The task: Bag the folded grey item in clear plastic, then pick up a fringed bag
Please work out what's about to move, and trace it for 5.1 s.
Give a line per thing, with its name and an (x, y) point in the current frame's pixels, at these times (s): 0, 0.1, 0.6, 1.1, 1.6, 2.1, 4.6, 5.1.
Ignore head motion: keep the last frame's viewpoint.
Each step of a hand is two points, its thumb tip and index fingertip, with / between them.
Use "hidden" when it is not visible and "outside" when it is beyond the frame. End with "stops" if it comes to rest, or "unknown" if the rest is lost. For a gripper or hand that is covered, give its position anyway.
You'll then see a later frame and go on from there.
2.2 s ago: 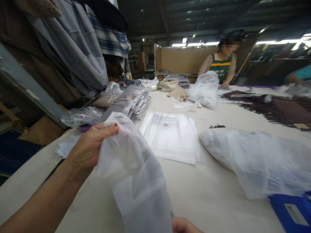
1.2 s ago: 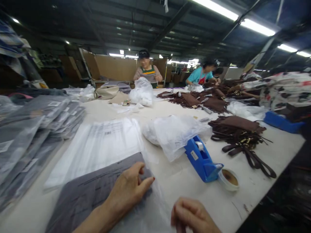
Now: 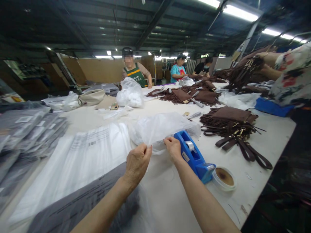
folded grey item in clear plastic bag: (85, 206) (85, 206) (85, 206) (85, 206) (85, 206) (85, 206) outside outside
small clear printed plastic packet: (158, 145) (160, 147) (178, 158) (172, 181) (135, 206) outside hidden (70, 224)
left hand: (150, 147)/(147, 157) (150, 146)/(146, 157) (173, 161)/(179, 155) (182, 190)/(183, 191) (149, 205)/(148, 197) outside outside outside/(76, 231)
right hand: (164, 137)/(165, 142) (167, 139)/(167, 144) (180, 156)/(183, 162) (180, 165)/(185, 174) (162, 175)/(154, 179) (139, 188)/(136, 187) unknown

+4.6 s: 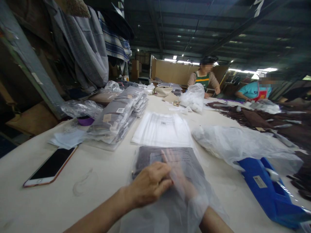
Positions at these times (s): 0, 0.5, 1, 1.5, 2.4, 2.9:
left hand: (170, 189)/(171, 184) (155, 178)/(168, 167) (155, 180)/(166, 179) (116, 208)/(142, 204) (140, 171)/(132, 186) (131, 169)/(128, 177)

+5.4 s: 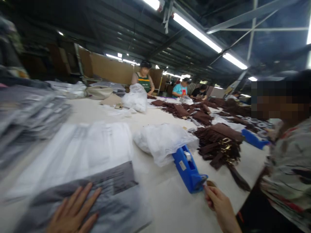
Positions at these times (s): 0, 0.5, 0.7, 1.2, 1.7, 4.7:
folded grey item in clear plastic bag: hidden (85, 220) (83, 224) (79, 223) (84, 220) (83, 223)
strip of clear tape: hidden hidden (202, 191) (117, 197) (115, 188) hidden
right hand: (203, 185)/(204, 191) (196, 190)/(201, 193) (192, 195)/(198, 199) (116, 203)/(126, 209) (117, 197)/(121, 191) unknown

